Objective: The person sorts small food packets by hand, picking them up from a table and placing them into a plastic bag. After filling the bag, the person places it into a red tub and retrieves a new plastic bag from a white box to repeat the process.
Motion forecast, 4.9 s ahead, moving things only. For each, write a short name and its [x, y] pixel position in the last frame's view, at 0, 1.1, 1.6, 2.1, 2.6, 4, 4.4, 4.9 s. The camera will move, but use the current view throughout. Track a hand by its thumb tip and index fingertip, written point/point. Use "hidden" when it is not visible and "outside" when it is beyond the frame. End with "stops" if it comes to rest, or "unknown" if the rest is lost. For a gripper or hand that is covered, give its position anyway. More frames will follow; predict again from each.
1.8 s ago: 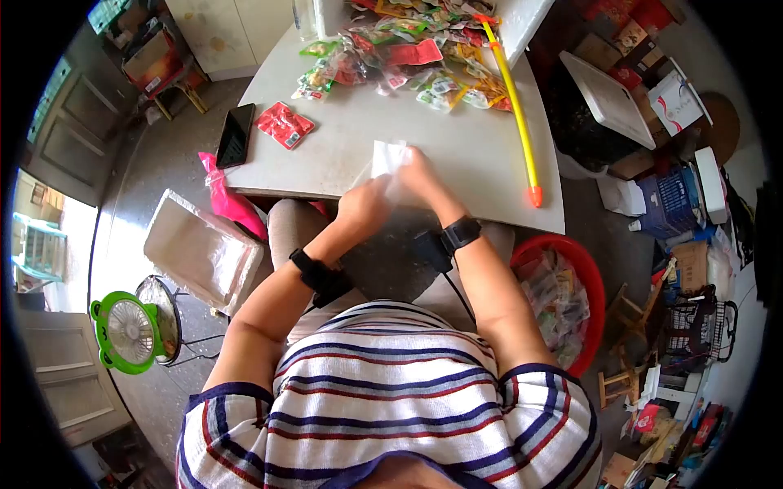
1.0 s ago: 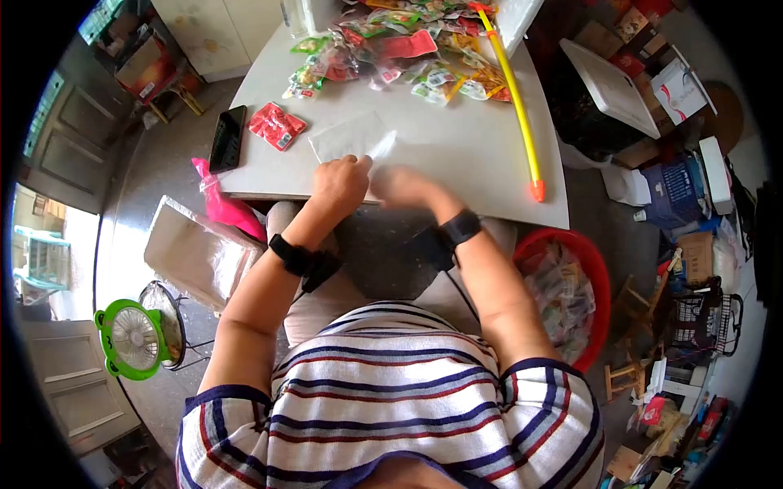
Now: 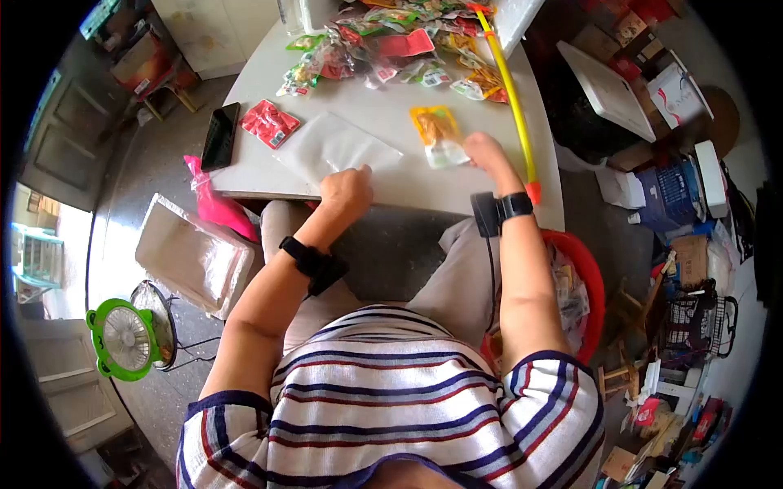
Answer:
clear plastic bag: [336, 150] [360, 148] [378, 154] [383, 154] [376, 151] [368, 147] [365, 149] [359, 158]
yellow and white food packet: [438, 134] [436, 185] [404, 168] [386, 157] [382, 152] [367, 146] [365, 148] [365, 152]
yellow and white food packet: [477, 83] [477, 83] [477, 83] [477, 83] [477, 83] [481, 141] [473, 158] [450, 228]
left hand: [363, 183]/[359, 181] [374, 177]/[371, 170] [397, 188]/[395, 177] [393, 189]/[395, 179] [390, 187]/[393, 176] [389, 190]/[387, 188] [395, 194]/[391, 168] [416, 232]/[419, 223]
right hand: [465, 147]/[465, 151] [458, 184]/[454, 176] [424, 167]/[415, 159] [422, 160]/[423, 154] [412, 166]/[412, 163] [504, 149]/[505, 144] [496, 168]/[494, 154] [487, 242]/[483, 212]

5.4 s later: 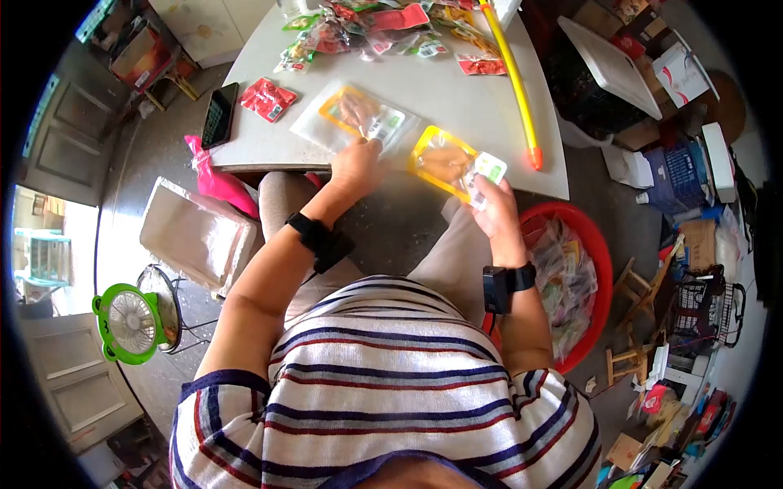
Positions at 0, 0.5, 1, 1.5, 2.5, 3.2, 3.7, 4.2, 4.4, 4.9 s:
yellow and white food packet: [455, 165] [437, 144] [436, 148] [430, 146] [348, 131] [338, 130] stops
yellow and white food packet: [473, 39] [473, 39] [473, 39] [473, 39] [473, 39] [473, 39] [473, 39] [467, 29] [467, 29] [456, 80]
left hand: [383, 157]/[374, 152] [383, 153]/[381, 153] [382, 145]/[377, 150] [380, 144]/[378, 147] [393, 158]/[387, 155] [397, 174]/[388, 143] stops
right hand: [479, 176]/[479, 160] [462, 155]/[462, 145] [457, 155]/[459, 143] [448, 159]/[449, 146] [394, 139]/[389, 143] [474, 59]/[476, 55] [473, 50]/[475, 48] [471, 50]/[474, 46] [469, 49]/[474, 48] [471, 80]/[470, 78]

